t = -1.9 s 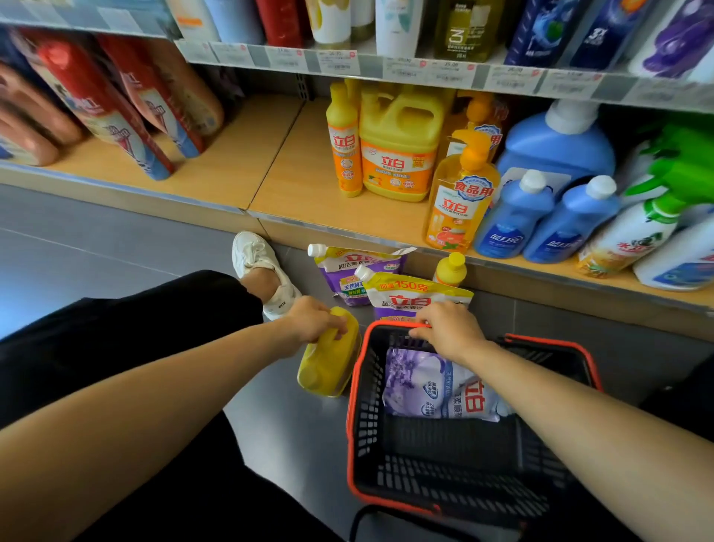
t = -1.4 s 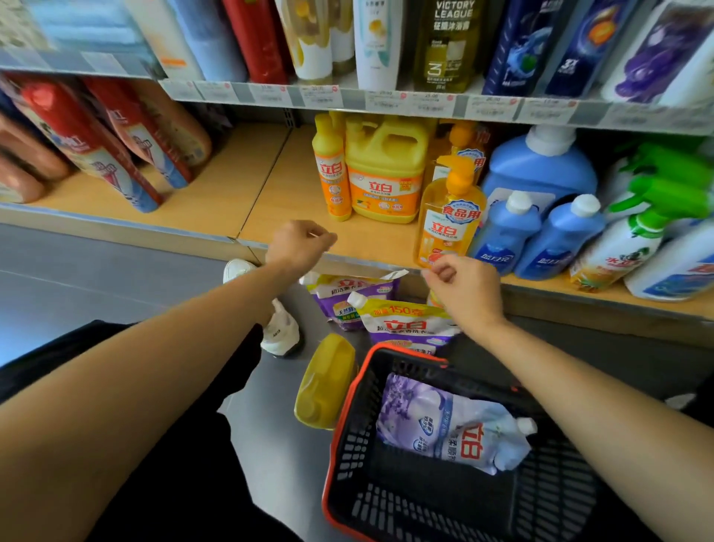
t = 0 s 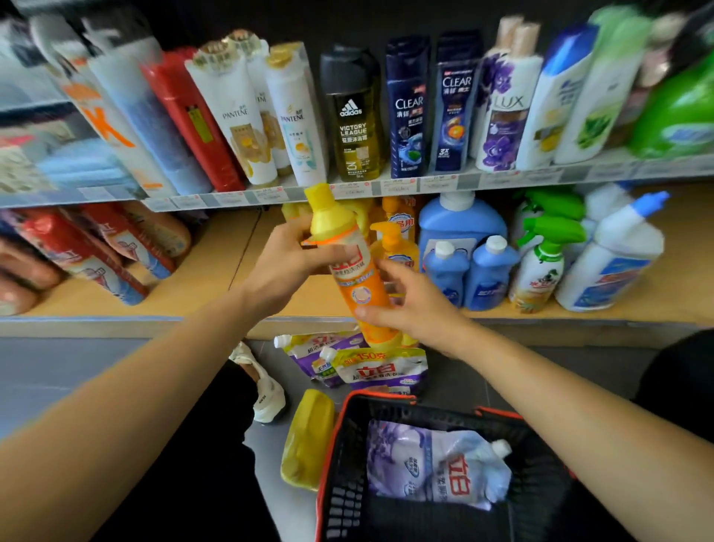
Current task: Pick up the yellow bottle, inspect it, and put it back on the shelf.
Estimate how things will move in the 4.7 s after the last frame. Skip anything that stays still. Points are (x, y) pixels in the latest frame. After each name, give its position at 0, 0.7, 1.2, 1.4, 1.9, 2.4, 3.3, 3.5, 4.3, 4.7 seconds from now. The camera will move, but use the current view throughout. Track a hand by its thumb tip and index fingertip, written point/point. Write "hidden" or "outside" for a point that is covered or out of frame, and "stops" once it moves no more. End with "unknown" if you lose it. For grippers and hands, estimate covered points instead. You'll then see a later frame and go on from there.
slim yellow bottle with orange label: (351, 266) (429, 284) (420, 292) (416, 288) (410, 288) (413, 286) (440, 308) (444, 311) (435, 324) (440, 333)
left hand: (354, 250)/(348, 232) (411, 241)/(415, 226) (399, 254)/(407, 230) (400, 254)/(396, 226) (387, 257)/(397, 227) (405, 239)/(399, 220) (445, 270)/(439, 232) (444, 288)/(447, 255) (419, 241)/(437, 216) (438, 265)/(453, 240)
right hand: (352, 310)/(361, 261) (438, 320)/(439, 291) (430, 325)/(427, 303) (432, 315)/(416, 302) (428, 317)/(416, 304) (426, 317)/(426, 301) (424, 329)/(436, 288) (428, 334)/(442, 291) (430, 331)/(423, 302) (431, 331)/(421, 298)

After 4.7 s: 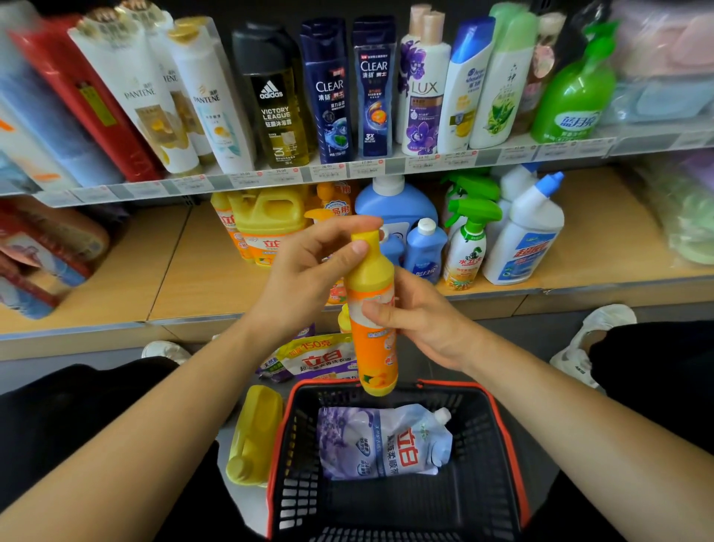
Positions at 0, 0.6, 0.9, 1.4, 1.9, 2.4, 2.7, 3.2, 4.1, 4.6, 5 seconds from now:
slim yellow bottle with orange label: (371, 312) (384, 306) (384, 310) (389, 304) (426, 261) (403, 258) (365, 300) (392, 316) (338, 273) (330, 276) (339, 303)
left hand: (362, 244)/(375, 219) (371, 247)/(384, 232) (379, 265)/(384, 238) (373, 277)/(388, 229) (398, 355)/(397, 316) (378, 277)/(366, 237) (392, 304)/(379, 252) (420, 326)/(407, 265) (301, 237)/(286, 215) (280, 317)/(278, 301) (292, 384)/(300, 356)
right hand: (362, 310)/(353, 280) (364, 306)/(377, 256) (362, 308)/(375, 257) (375, 294)/(381, 251) (448, 227)/(458, 205) (453, 262)/(459, 266) (403, 275)/(402, 269) (392, 272)/(410, 284) (385, 346)/(377, 312) (363, 254)/(366, 244) (332, 287)/(339, 269)

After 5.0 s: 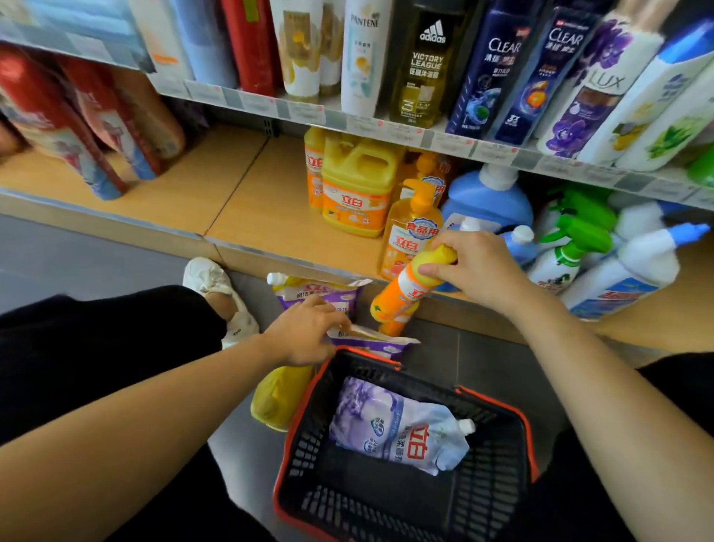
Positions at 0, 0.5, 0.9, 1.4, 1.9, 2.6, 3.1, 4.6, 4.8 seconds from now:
slim yellow bottle with orange label: (411, 284) (372, 311) (373, 303) stops
slim yellow bottle with orange label: (315, 169) (315, 169) (315, 169) (315, 169) (311, 172) (353, 231) (453, 277) (486, 309) (492, 313)
left hand: (336, 346)/(349, 321) (335, 355)/(348, 334) (332, 306)/(338, 295) (317, 182)/(297, 172) (318, 193)/(310, 175) (346, 261)/(347, 232) (414, 315)/(417, 267) (473, 340)/(453, 283) (472, 344)/(463, 292)
right hand: (418, 266)/(428, 251) (376, 308)/(369, 292) (380, 292)/(385, 267) (405, 219)/(436, 189) (402, 214)/(431, 186) (409, 220)/(432, 191) (470, 263)/(477, 248) (548, 246)/(529, 239) (547, 260)/(527, 231)

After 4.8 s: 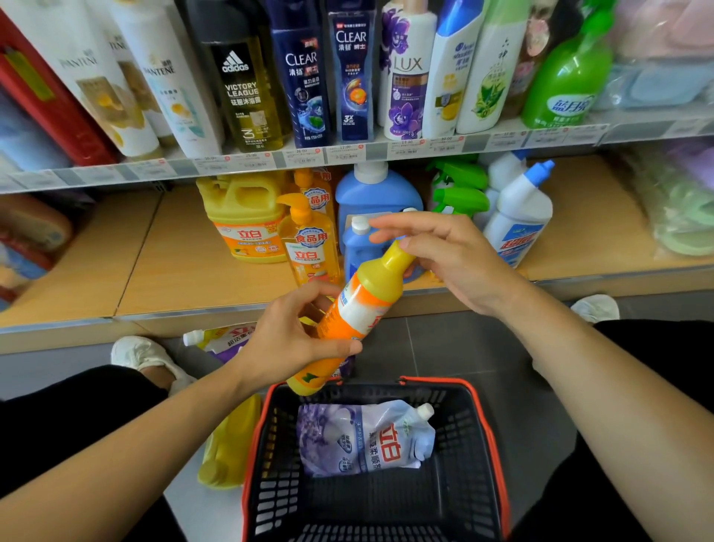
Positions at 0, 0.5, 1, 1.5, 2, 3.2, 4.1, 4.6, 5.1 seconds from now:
slim yellow bottle with orange label: (351, 316) (357, 319) (354, 332) (345, 318) (312, 255) (341, 271) (335, 275) (285, 259) (289, 315)
left hand: (360, 346)/(347, 297) (363, 348)/(364, 301) (365, 336)/(373, 309) (352, 312)/(362, 291) (304, 255)/(311, 257) (337, 308)/(326, 259) (332, 294)/(337, 266) (279, 267)/(294, 269) (241, 405)/(239, 373)
right hand: (400, 245)/(374, 224) (385, 262)/(382, 236) (403, 249)/(383, 227) (390, 251)/(385, 224) (344, 333)/(350, 289) (359, 268)/(372, 245) (360, 290)/(360, 265) (329, 317)/(339, 273) (298, 308)/(300, 280)

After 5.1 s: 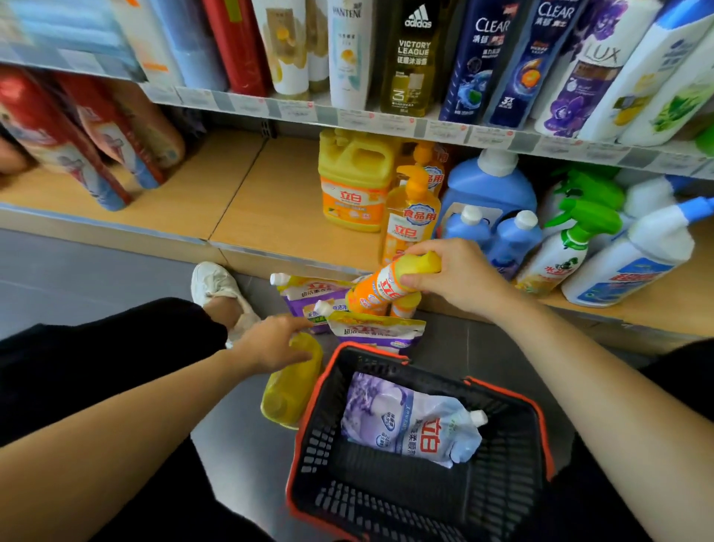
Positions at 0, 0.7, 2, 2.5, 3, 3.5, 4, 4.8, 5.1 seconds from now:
slim yellow bottle with orange label: (390, 284) (348, 309) (323, 315) stops
large yellow detergent jug: (357, 181) (357, 181) (357, 181) (355, 176) (356, 187) (346, 213) (460, 316) (536, 343) (526, 326)
yellow and purple refill pouch: (375, 331) (355, 333) (363, 335) stops
left hand: (312, 353)/(313, 324) (303, 362)/(319, 305) (310, 276)/(315, 270) (353, 190)/(334, 166) (357, 208)/(335, 177) (338, 228)/(333, 176) (412, 327)/(429, 265) (470, 287)/(469, 233) (481, 257)/(487, 234)
right hand: (400, 279)/(404, 252) (348, 317)/(335, 294) (384, 220)/(390, 193) (398, 223)/(411, 172) (407, 218)/(413, 170) (396, 220)/(415, 158) (450, 293)/(479, 280) (519, 295)/(527, 285) (489, 282)/(517, 277)

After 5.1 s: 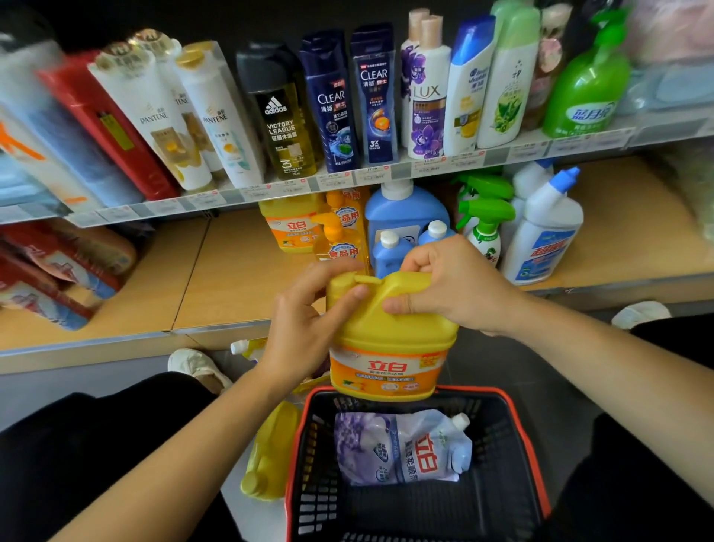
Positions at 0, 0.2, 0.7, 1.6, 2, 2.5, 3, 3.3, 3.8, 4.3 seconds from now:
large yellow detergent jug: (390, 338) (390, 346) (387, 342) (363, 337) (377, 332) (404, 261) (370, 248) (339, 266) (358, 310) (365, 311)
left hand: (361, 286)/(362, 265) (365, 301)/(372, 294) (366, 300)/(374, 297) (332, 290)/(322, 249) (343, 277)/(351, 252) (343, 311)/(344, 293) (322, 268)/(299, 238) (327, 274)/(287, 224) (367, 322)/(348, 253) (365, 318)/(374, 284)
right hand: (377, 304)/(402, 291) (375, 319)/(397, 303) (373, 320)/(394, 301) (376, 295)/(388, 282) (388, 291)/(404, 283) (458, 220)/(465, 225) (456, 224)/(444, 220) (417, 247)/(434, 226) (375, 339)/(368, 268) (376, 338)/(369, 269)

